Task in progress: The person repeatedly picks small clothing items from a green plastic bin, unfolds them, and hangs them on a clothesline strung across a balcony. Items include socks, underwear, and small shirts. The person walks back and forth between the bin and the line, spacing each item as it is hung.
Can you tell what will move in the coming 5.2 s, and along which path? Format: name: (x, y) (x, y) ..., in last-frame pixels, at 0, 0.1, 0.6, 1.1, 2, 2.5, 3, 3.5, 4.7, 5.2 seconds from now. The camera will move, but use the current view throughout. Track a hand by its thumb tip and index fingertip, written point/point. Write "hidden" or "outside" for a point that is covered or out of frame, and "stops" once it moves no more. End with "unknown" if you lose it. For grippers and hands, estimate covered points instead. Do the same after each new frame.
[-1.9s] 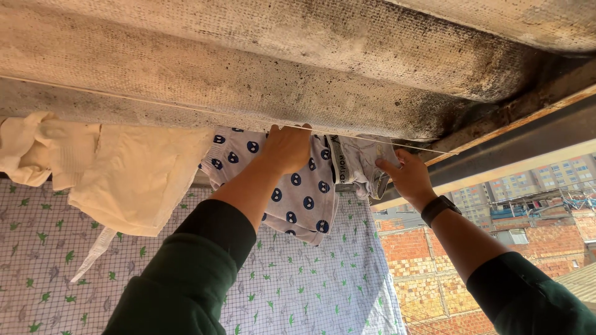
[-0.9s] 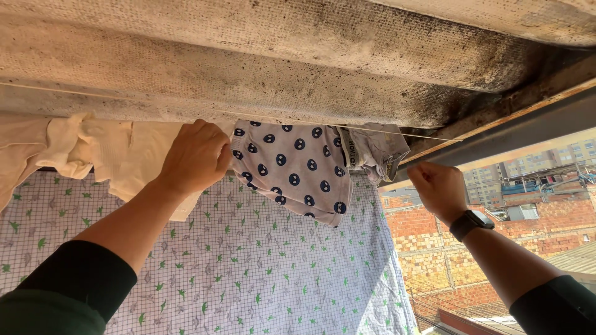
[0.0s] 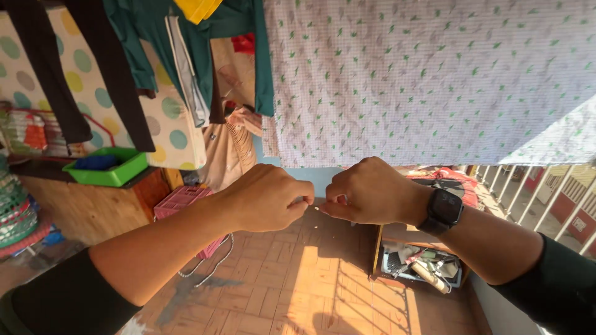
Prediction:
light blue underwear: hidden hidden hidden hidden hidden hidden hidden (113, 172) (94, 162) (90, 182)
royal blue small garment: (96, 163) (96, 163) (96, 163) (96, 163) (96, 163) (96, 163) (96, 166) (125, 177) (132, 173) (132, 173)
left hand: (303, 202)/(300, 204) (256, 219)/(254, 219) (88, 247)/(88, 249) (158, 233)/(156, 233) (24, 228)/(22, 228) (54, 205)/(56, 204) (94, 176)/(93, 172) (120, 182)/(126, 183) (91, 159)/(94, 159) (74, 185)/(90, 184)
right hand: (328, 205)/(340, 208) (326, 216)/(340, 217) (305, 217)/(306, 217) (163, 229)/(158, 230) (115, 199)/(120, 201) (119, 172)/(120, 174) (121, 177)/(127, 176) (125, 178)/(138, 178) (112, 171)/(115, 168) (112, 168)/(110, 175)

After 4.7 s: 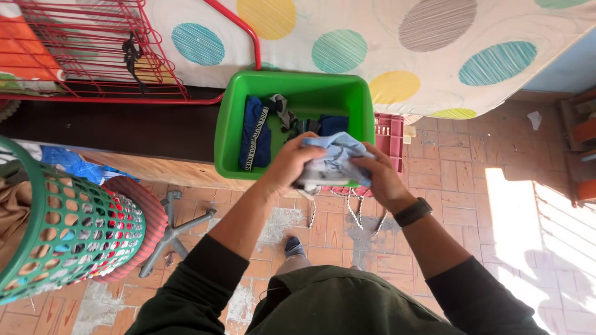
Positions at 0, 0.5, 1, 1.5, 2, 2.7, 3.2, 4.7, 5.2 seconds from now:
light blue underwear: (333, 159) (379, 228) (371, 306) outside outside outside outside outside outside
left hand: (331, 157)/(328, 149) (356, 247)/(348, 215) (322, 317)/(333, 300) outside outside outside outside outside outside
right hand: (350, 160)/(348, 148) (396, 178)/(386, 189) (396, 270)/(372, 270) outside outside outside outside outside outside

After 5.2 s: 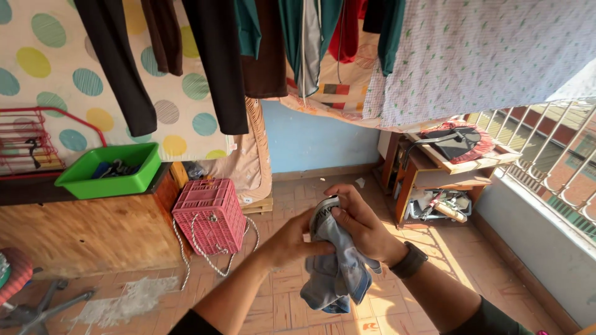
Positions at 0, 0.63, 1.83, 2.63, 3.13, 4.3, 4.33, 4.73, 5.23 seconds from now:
light blue underwear: (335, 259) (376, 163) outside outside outside hidden hidden hidden hidden
left hand: (330, 251)/(329, 218) (377, 117)/(355, 141) outside outside outside (374, 213)/(379, 227) (365, 218)/(371, 233) (206, 270)/(214, 285) (154, 262)/(159, 276)
right hand: (339, 210)/(331, 193) (437, 156)/(426, 152) outside outside outside (382, 216)/(395, 229) (380, 217)/(393, 231) (305, 235)/(320, 248) (170, 254)/(174, 267)

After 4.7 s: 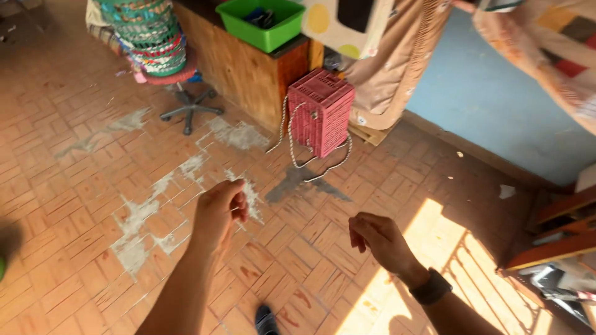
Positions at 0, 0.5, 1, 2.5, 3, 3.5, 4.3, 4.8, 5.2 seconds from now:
dark striped underwear: hidden hidden hidden (252, 8) (262, 20) (255, 33) outside (251, 13) (233, 9)
royal blue small garment: hidden hidden hidden outside outside (262, 14) (270, 15) (272, 13) (277, 22)
left hand: (241, 184)/(238, 201) (225, 141)/(222, 154) (232, 80)/(231, 90) (187, 3)/(178, 17) (257, 26)/(258, 31) (248, 26)/(251, 32) outside (249, 4)/(252, 9) (233, 1)/(233, 3)
right hand: (353, 220)/(355, 244) (239, 142)/(236, 155) (236, 84)/(234, 97) (265, 21)/(262, 30) (270, 28)/(273, 37) (273, 42)/(277, 42) (278, 26)/(279, 32) (275, 19)/(278, 22) (285, 24)/(284, 28)

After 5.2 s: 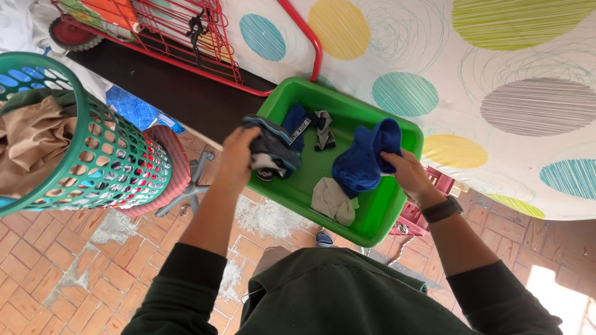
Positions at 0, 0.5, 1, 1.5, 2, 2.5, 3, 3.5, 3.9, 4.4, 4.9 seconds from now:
dark striped underwear: (271, 149) (243, 165) (292, 272) outside outside outside outside outside outside outside outside
royal blue small garment: (366, 159) (347, 165) (347, 165) (347, 165) (347, 165) (347, 165) hidden hidden hidden hidden hidden
left hand: (262, 126)/(261, 127) (213, 133)/(225, 138) (278, 232)/(289, 232) (273, 326)/(283, 276) outside outside outside outside outside outside outside
right hand: (379, 152)/(372, 153) (374, 148)/(365, 142) (307, 273)/(304, 254) (351, 334)/(339, 310) outside outside outside outside outside unknown

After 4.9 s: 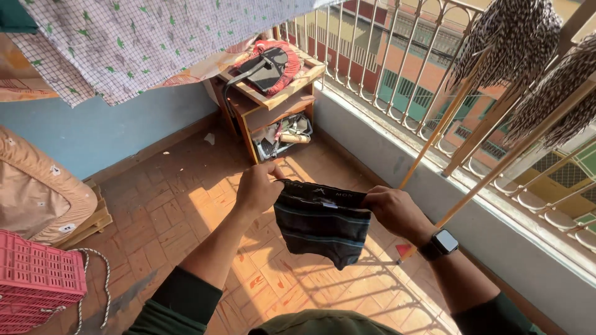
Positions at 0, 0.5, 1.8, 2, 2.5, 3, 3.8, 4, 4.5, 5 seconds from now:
dark striped underwear: (321, 221) (335, 163) outside outside outside outside hidden hidden hidden hidden
left hand: (276, 183)/(283, 180) (281, 139)/(282, 137) outside outside unknown
right hand: (374, 201)/(360, 210) (375, 149)/(368, 146) outside outside unknown

